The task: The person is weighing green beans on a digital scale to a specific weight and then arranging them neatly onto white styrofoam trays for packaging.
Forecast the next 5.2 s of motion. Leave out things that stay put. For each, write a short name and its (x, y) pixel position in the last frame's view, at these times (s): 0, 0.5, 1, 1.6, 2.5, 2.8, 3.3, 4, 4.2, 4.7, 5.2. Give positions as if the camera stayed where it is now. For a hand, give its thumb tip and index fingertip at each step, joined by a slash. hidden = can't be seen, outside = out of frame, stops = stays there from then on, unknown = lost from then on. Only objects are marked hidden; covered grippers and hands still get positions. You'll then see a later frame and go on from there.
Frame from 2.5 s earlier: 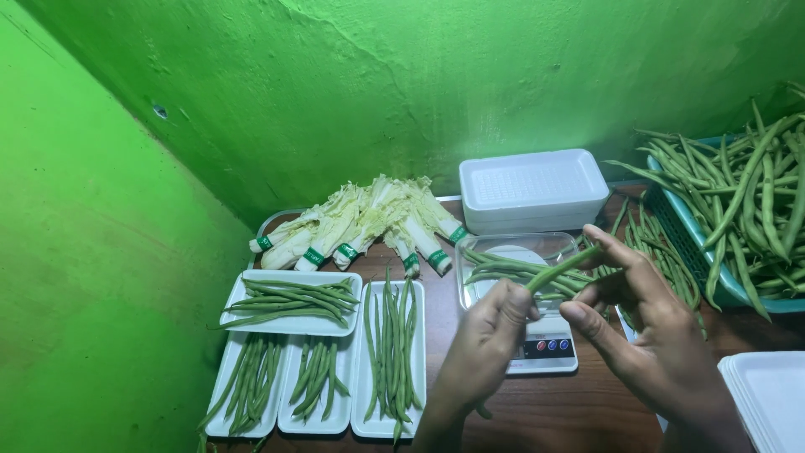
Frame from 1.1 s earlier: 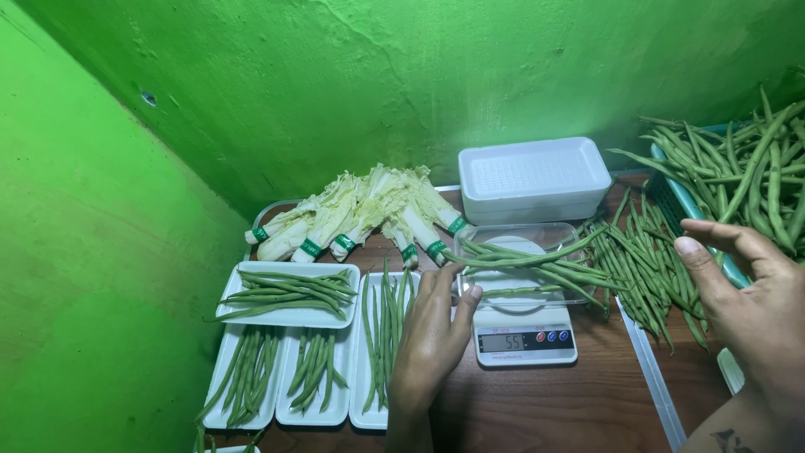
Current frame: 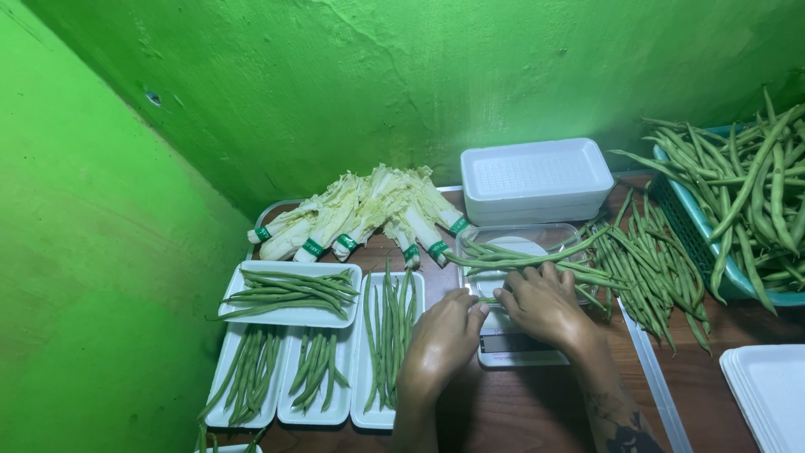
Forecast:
single green bean: (535, 260) (535, 260) (535, 260) (535, 260) (535, 260) (535, 261) (535, 261) (536, 223) (606, 218) (734, 256) (552, 240)
single green bean: (493, 301) (514, 300) (689, 213) (661, 206) (616, 219) (516, 265) hidden hidden hidden hidden hidden
left hand: (486, 306)/(481, 303) (482, 305)/(487, 300) (475, 302)/(477, 284) (480, 295)/(473, 273) (480, 296)/(471, 274) (467, 292)/(453, 272) (485, 309)/(482, 298) (487, 307)/(483, 302) (488, 309)/(484, 302) (484, 303)/(479, 290) (484, 303)/(479, 294)
right hand: (499, 290)/(508, 295) (518, 303)/(513, 297) (690, 224)/(688, 210) (656, 221)/(648, 205) (621, 240)/(618, 214) (520, 275)/(505, 250) (530, 264)/(528, 262) (538, 233)/(541, 223) (610, 217)/(623, 213) (785, 251)/(762, 248) (574, 253)/(567, 226)

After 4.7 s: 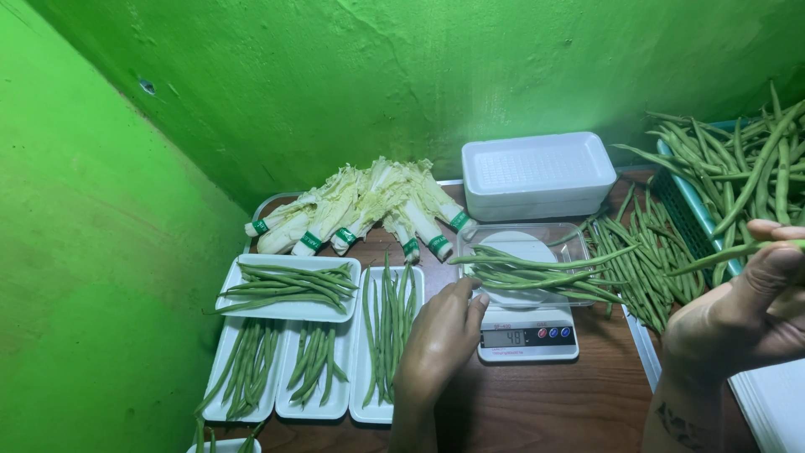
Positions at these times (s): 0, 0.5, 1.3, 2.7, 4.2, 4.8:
bunch of green beans: (535, 273) (535, 273) (535, 273) (531, 255) (751, 188) (569, 266)
white styrofoam tray: (777, 405) (777, 405) (777, 405) (777, 405) (531, 221) (554, 317)
clear plastic container: (525, 266) (526, 264) (523, 266) (478, 266) stops
single green bean: (742, 250) (555, 234) (533, 256) hidden hidden hidden
left hand: (485, 297)/(480, 284) (485, 297)/(480, 287) (484, 298)/(477, 284) (604, 405)/(595, 399) (493, 216)/(499, 209) (524, 301)/(512, 253)
right hand: (795, 246)/(770, 243) (577, 247)/(571, 219) (586, 242)/(586, 212) (551, 272)/(545, 257) (719, 244)/(732, 204) (582, 297)/(568, 274)

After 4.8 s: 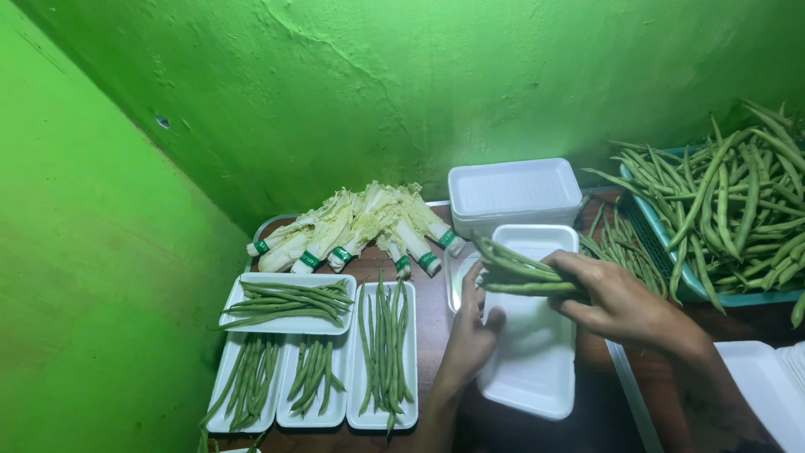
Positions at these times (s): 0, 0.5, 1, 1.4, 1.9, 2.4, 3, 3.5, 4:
bunch of green beans: (531, 273) (514, 328) (516, 312) (518, 315) (504, 286) (493, 294) (483, 292) stops
white styrofoam tray: (531, 322) (513, 338) (529, 327) (514, 320) (502, 319) (492, 310) stops
left hand: (503, 308)/(493, 266) (489, 309)/(504, 294) (497, 308)/(501, 290) (480, 304)/(479, 286) (476, 303)/(467, 279) (462, 298)/(452, 281) (451, 297)/(435, 290) (470, 301)/(472, 277) (476, 302)/(473, 280)
right hand: (554, 303)/(542, 283) (571, 335)/(513, 299) (504, 302)/(517, 276) (527, 295)/(527, 268) (496, 324)/(499, 310) (499, 311)/(498, 293) (496, 333)/(496, 323) (488, 323)/(491, 297) (491, 325)/(487, 306)

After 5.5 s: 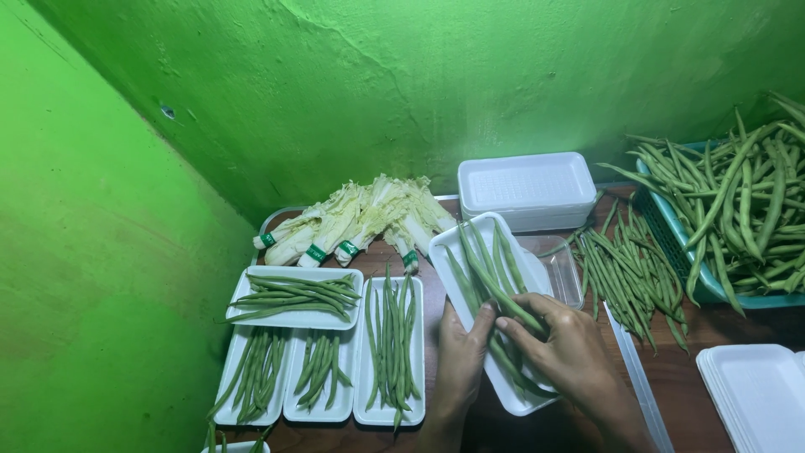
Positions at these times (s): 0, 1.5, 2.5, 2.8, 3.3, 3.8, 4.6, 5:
bunch of green beans: (496, 299) (498, 307) (495, 296) (497, 313) (503, 317) (528, 333) (497, 313) (479, 317)
white styrofoam tray: (498, 313) (500, 319) (503, 310) (494, 314) (503, 320) (526, 335) (497, 323) (479, 318)
left hand: (490, 303)/(485, 284) (495, 302)/(484, 281) (461, 294)/(470, 275) (460, 294)/(466, 276) (468, 296)/(479, 278) (510, 306)/(497, 281) (481, 298)/(473, 284) (447, 293)/(423, 284)
right hand: (505, 322)/(510, 299) (518, 326)/(520, 311) (505, 360)/(498, 345) (534, 322)/(527, 304) (516, 327)/(520, 324) (491, 236)/(498, 229) (517, 371)/(522, 350) (516, 344)/(519, 305)

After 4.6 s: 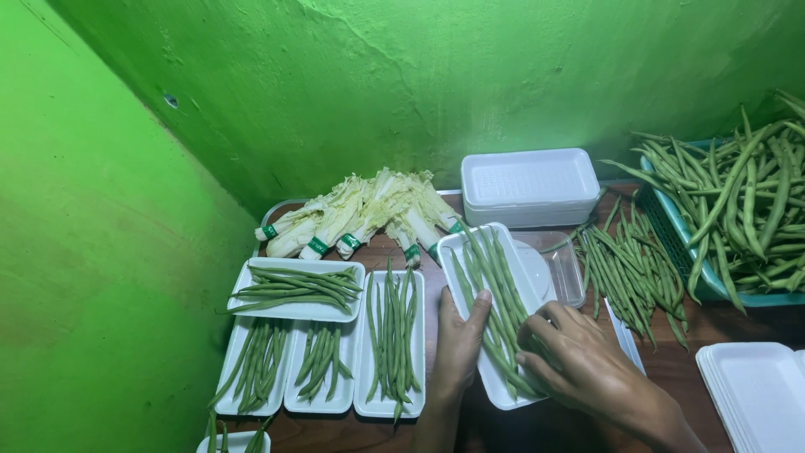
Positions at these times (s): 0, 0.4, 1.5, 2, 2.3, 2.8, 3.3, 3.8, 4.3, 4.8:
bunch of green beans: (499, 306) (482, 308) (285, 356) stops
white styrofoam tray: (499, 316) (482, 310) (283, 361) stops
long green bean: hidden hidden hidden hidden hidden hidden (788, 178) (552, 281) (562, 332) (617, 286)
left hand: (483, 291)/(475, 277) (450, 285)/(425, 277) (272, 390)/(218, 395) (286, 376)/(239, 369) (360, 330)/(321, 306) (540, 300)/(518, 263) (523, 291)/(507, 259) (510, 275)/(509, 249) (562, 306)/(575, 296) (559, 347)/(572, 342)
right hand: (518, 364)/(523, 343) (518, 337)/(520, 298) (356, 337)/(352, 316) (410, 315)/(403, 291) (560, 254)/(556, 232) (737, 211)/(764, 204) (754, 206)/(771, 215) (594, 325)/(570, 318) (548, 289)/(528, 285) (670, 251)/(658, 244)

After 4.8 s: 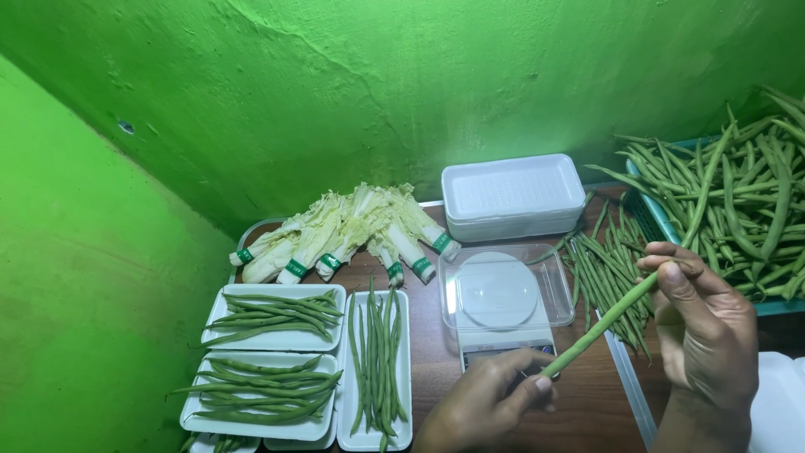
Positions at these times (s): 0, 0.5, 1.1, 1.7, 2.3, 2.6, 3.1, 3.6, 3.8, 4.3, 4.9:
long green bean: (604, 322) (554, 331) (541, 281) (509, 290) stops
long green bean: (708, 182) (708, 182) (708, 182) (708, 182) (657, 193) (506, 315) (538, 379) (622, 321) (579, 300) (514, 286) (515, 285)
left hand: (548, 379)/(562, 371) (544, 349)/(560, 334) (467, 312)/(462, 293) (461, 324)/(448, 307) (480, 314)/(473, 286) (465, 306)/(483, 288) (547, 354)/(558, 357) (534, 364)/(537, 364) (483, 323)/(468, 309) (455, 323)/(446, 304) (462, 296)/(457, 269)
right hand: (661, 270)/(649, 262) (567, 310)/(582, 317) (611, 267)/(618, 260) (637, 244)/(647, 228) (689, 246)/(707, 233) (568, 335)/(555, 316) (547, 322)/(527, 318) (678, 270)/(681, 279) (665, 263)/(676, 267) (590, 263)/(590, 256) (715, 269)/(731, 255)

